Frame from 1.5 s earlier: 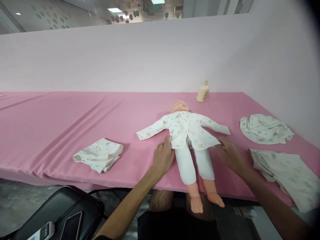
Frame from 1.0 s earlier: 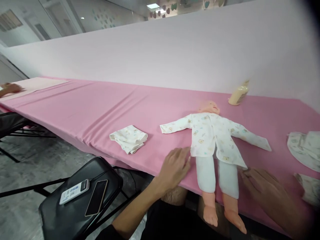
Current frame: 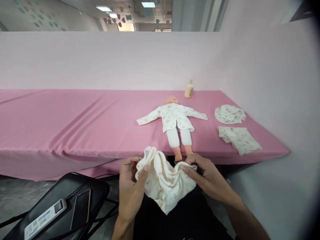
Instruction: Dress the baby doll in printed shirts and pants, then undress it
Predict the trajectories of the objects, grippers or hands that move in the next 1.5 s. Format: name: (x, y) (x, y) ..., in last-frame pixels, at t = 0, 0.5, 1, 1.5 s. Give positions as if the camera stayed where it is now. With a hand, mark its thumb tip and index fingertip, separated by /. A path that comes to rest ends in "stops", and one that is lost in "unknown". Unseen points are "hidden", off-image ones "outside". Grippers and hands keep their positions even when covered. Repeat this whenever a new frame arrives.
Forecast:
white printed baby pants: (165, 180) (233, 208) (238, 189) (238, 187)
left hand: (148, 166)/(141, 158) (180, 189)/(182, 178) (208, 192)/(210, 169) (201, 159)/(196, 151)
right hand: (183, 168)/(186, 171) (233, 152)/(233, 154) (262, 156)/(252, 151) (273, 130)/(262, 128)

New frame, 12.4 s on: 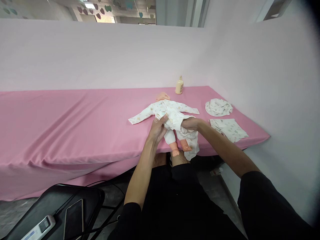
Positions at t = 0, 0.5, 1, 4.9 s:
white printed baby pants: (183, 131) (180, 130) (180, 136) (162, 127)
left hand: (169, 115)/(169, 109) (175, 120)/(173, 114) (165, 121)/(163, 129) (148, 107)/(148, 111)

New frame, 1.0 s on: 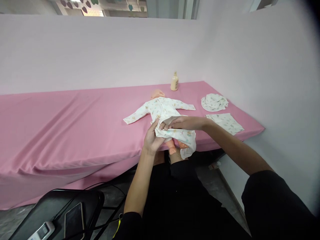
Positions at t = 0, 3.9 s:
white printed baby pants: (176, 133) (158, 126)
left hand: (160, 119)/(159, 128) (143, 106)/(143, 109)

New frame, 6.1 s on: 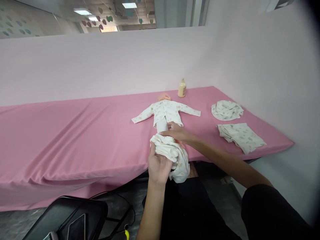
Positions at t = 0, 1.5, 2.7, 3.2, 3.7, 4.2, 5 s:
left hand: (154, 142)/(162, 134) (160, 136)/(168, 131) (163, 153)/(162, 142) (164, 150)/(166, 147) (167, 151)/(166, 144) (164, 153)/(163, 142) (157, 141)/(159, 141)
right hand: (160, 133)/(166, 126) (170, 151)/(164, 139) (170, 129)/(170, 124) (170, 156)/(171, 146) (176, 147)/(174, 145) (173, 149)/(174, 148) (177, 151)/(180, 142)

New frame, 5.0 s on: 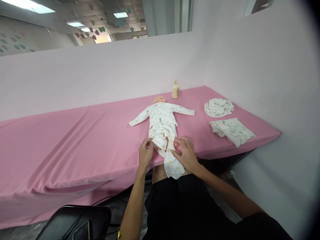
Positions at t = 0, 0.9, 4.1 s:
left hand: (153, 142)/(155, 142) (166, 132)/(168, 130) unknown
right hand: (173, 150)/(175, 141) (170, 167)/(171, 168) (170, 119)/(170, 118)

